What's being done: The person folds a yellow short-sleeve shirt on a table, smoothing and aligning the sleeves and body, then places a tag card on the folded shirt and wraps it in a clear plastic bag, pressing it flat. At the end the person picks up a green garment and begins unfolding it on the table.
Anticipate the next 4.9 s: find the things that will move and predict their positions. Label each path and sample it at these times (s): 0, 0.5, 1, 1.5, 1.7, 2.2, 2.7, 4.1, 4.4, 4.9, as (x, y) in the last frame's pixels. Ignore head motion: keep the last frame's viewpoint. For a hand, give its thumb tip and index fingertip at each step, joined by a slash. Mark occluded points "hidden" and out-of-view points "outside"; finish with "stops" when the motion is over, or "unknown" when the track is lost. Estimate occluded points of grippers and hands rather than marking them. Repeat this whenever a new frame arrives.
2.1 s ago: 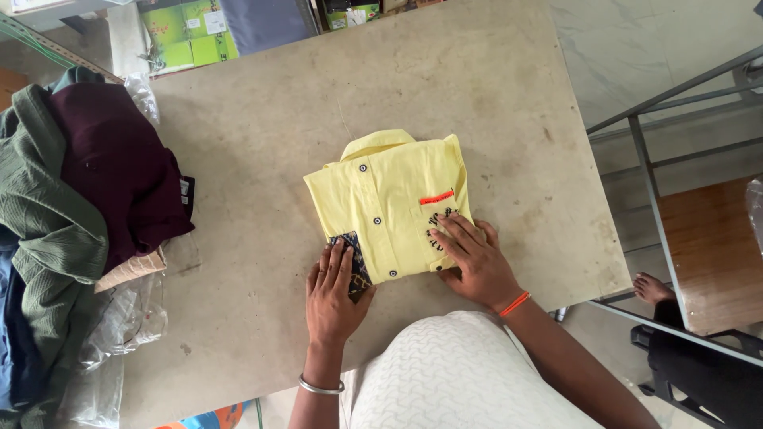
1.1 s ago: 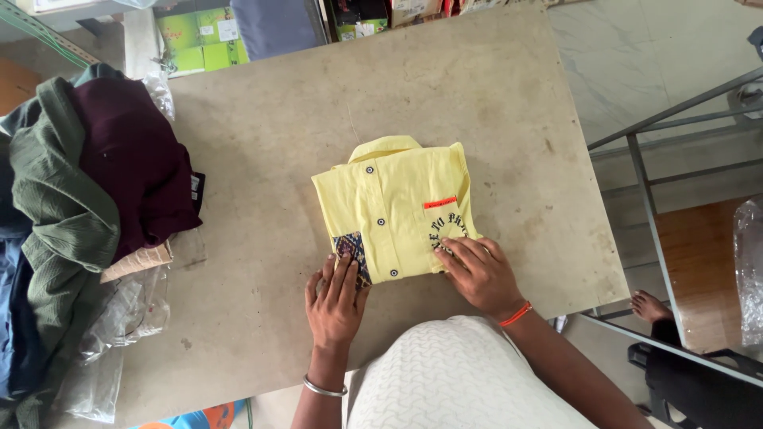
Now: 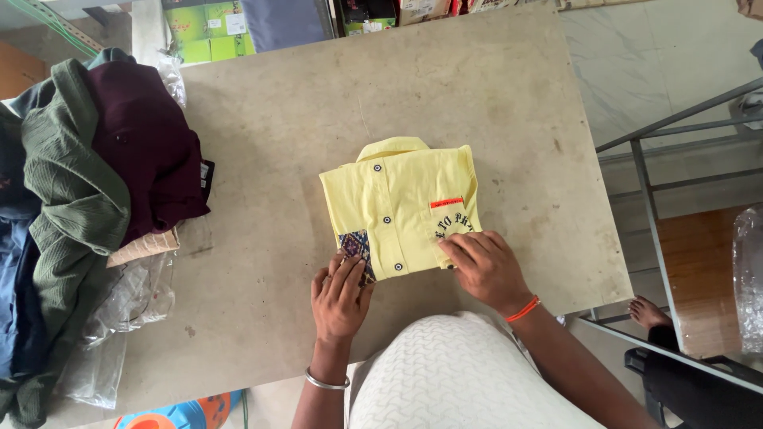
yellow folded shirt: (401, 211) (446, 215) (492, 177) (450, 220) (450, 220) (451, 225) (449, 227) (443, 216) stops
left hand: (369, 279)/(361, 261) (345, 274)/(320, 254) (341, 272)/(335, 251) (347, 270)/(344, 255) (384, 249)/(378, 232) (413, 238)/(401, 234) (403, 219)/(405, 209) (428, 201)/(416, 164) (428, 200)/(412, 160) (409, 187)/(386, 157)
right hand: (457, 259)/(441, 240) (520, 211)/(520, 195) (554, 205)/(540, 205) (481, 305)/(475, 299) (518, 236)/(519, 229) (510, 198)/(518, 189) (507, 195)/(509, 193) (431, 247)/(436, 208) (452, 218)/(462, 182) (464, 199)/(470, 167)

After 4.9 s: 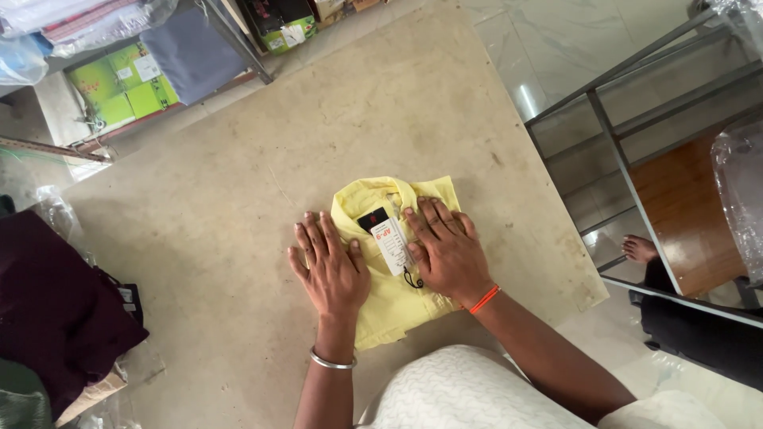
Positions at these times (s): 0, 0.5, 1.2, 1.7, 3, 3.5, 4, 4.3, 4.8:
left hand: (352, 240)/(319, 214) (352, 240)/(322, 213) (351, 239)/(321, 212) (351, 240)/(317, 212) (313, 274)/(317, 264) (305, 272)/(305, 260) (346, 300)/(348, 279) (339, 306)/(339, 282) (329, 342)/(327, 299)
right hand: (411, 244)/(409, 207) (416, 245)/(411, 211) (481, 372)/(481, 364) (486, 381)/(477, 367) (526, 415)/(523, 411) outside outside outside outside

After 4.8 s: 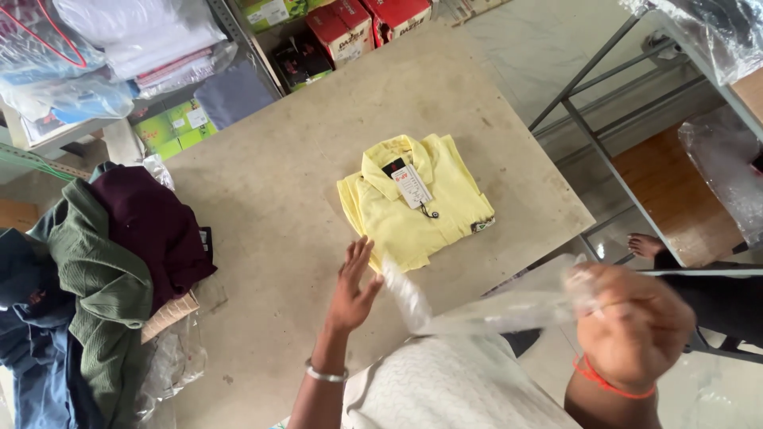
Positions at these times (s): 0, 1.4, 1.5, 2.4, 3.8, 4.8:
yellow folded shirt: (415, 203) (415, 203) (415, 203) (415, 203) (474, 226) (482, 237)
clear plastic bag: (483, 310) (300, 233) (311, 230) (280, 252) (316, 227) (319, 234)
left hand: (372, 276)/(368, 242) (260, 317)/(272, 295) (264, 313)/(276, 293) (372, 305)/(333, 268) (418, 281)/(370, 241) (398, 280)/(380, 263)
right hand: (612, 308)/(597, 301) (442, 257)/(433, 256) (444, 254)/(434, 251) (416, 267)/(408, 230) (484, 204)/(503, 161) (475, 205)/(457, 196)

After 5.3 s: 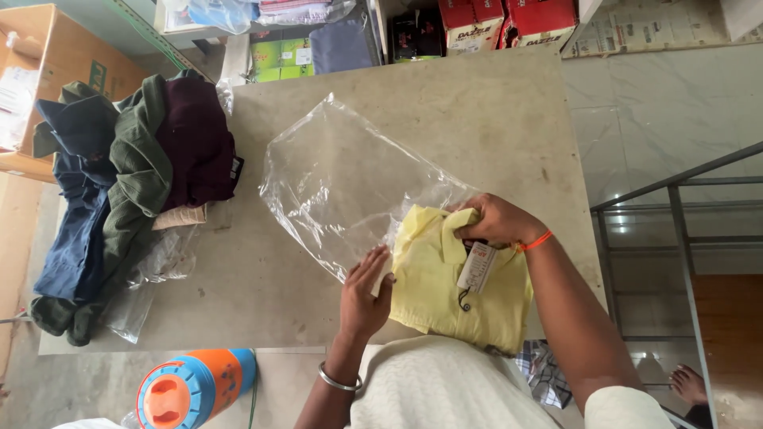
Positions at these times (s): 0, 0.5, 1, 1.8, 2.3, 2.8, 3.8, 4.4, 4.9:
yellow folded shirt: (460, 278) (463, 263) (456, 259) (463, 249) (464, 234) (450, 242) (420, 247) (417, 240) (436, 253)
clear plastic bag: (358, 194) (354, 195) (354, 179) (348, 178) (356, 173) (351, 184) (325, 199) (322, 195) (427, 155)
left hand: (389, 276)/(388, 253) (406, 304)/(388, 260) (365, 285)/(369, 263) (351, 268)/(353, 255) (381, 273)/(384, 256) (378, 288)/(386, 275) (377, 302)/(388, 285) (374, 293)/(385, 280) (369, 234)/(362, 212)
right hand: (458, 237)/(442, 219) (463, 216)/(456, 189) (471, 197)/(475, 183) (412, 301)/(410, 249) (413, 260)/(412, 239) (431, 264)/(434, 259) (437, 213)/(433, 202) (428, 195)/(424, 180) (480, 232)/(488, 224)

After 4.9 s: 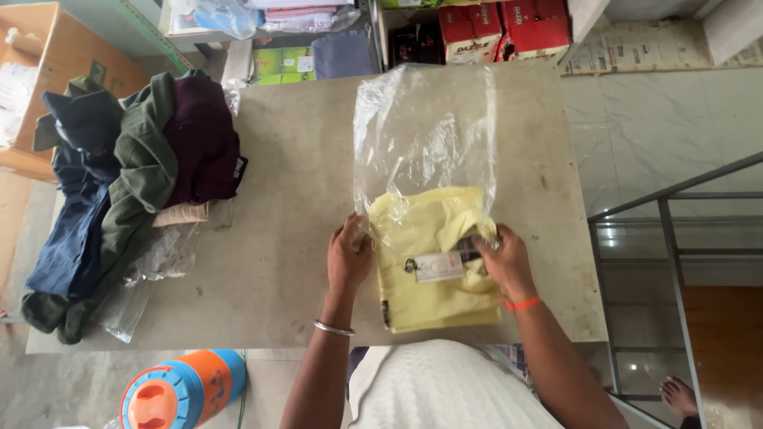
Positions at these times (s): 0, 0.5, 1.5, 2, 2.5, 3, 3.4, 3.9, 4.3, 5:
yellow folded shirt: (434, 259) (433, 275) (429, 271) (428, 290) (431, 281) (433, 310) (443, 340) (433, 332) (411, 285) (468, 263)
clear plastic bag: (426, 161) (433, 187) (397, 220) (401, 234) (404, 235) (401, 265) (416, 307) (397, 308) (411, 294) (485, 271)
left hand: (366, 239)/(360, 216) (369, 264)/(359, 240) (363, 301)/(369, 284) (366, 323)/(370, 311) (382, 330)/(369, 300) (322, 351)/(311, 313) (310, 404)/(303, 357) (295, 406)/(283, 351) (382, 393)/(382, 367) (379, 268)/(358, 246)
right hand: (478, 239)/(485, 231) (498, 280)/(495, 270) (503, 256)/(471, 253) (507, 286)/(483, 278) (500, 288)/(487, 273) (535, 264)/(514, 279) (571, 300)/(554, 316) (552, 276)/(555, 302) (534, 198)/(523, 226) (554, 300)/(545, 293)

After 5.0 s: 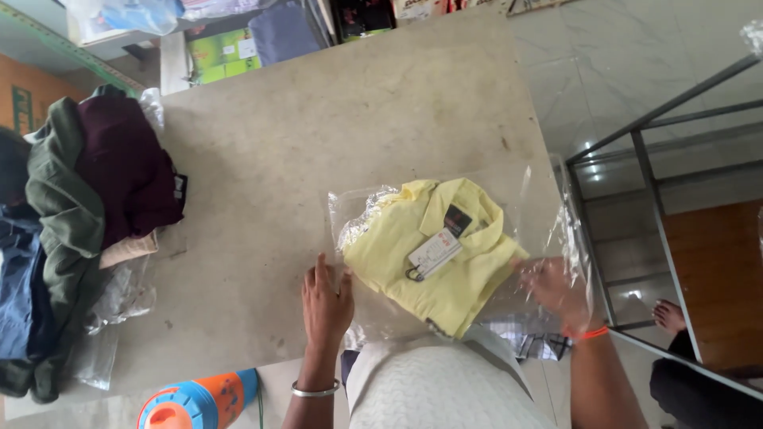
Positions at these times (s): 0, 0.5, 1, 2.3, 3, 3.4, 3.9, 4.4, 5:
yellow folded shirt: (434, 254) (424, 254) (436, 249) (368, 243) stops
clear plastic bag: (455, 256) (443, 256) (440, 256) (372, 256) (365, 264) (366, 265) (363, 251) (366, 245) (366, 245)
left hand: (347, 273)/(321, 254) (352, 271)/(336, 250) (335, 265)/(322, 245) (466, 237)/(438, 196) (449, 231)/(448, 211) (447, 240)/(450, 216) (423, 271)/(431, 236) (321, 237)/(292, 201) (317, 215)/(284, 187)
right hand: (528, 273)/(519, 266) (455, 281)/(480, 264) (494, 259)/(500, 238) (437, 244)/(438, 217) (434, 228)/(421, 209) (428, 229)/(421, 206) (359, 253)/(361, 214) (468, 256)/(471, 246) (338, 255)/(349, 217)

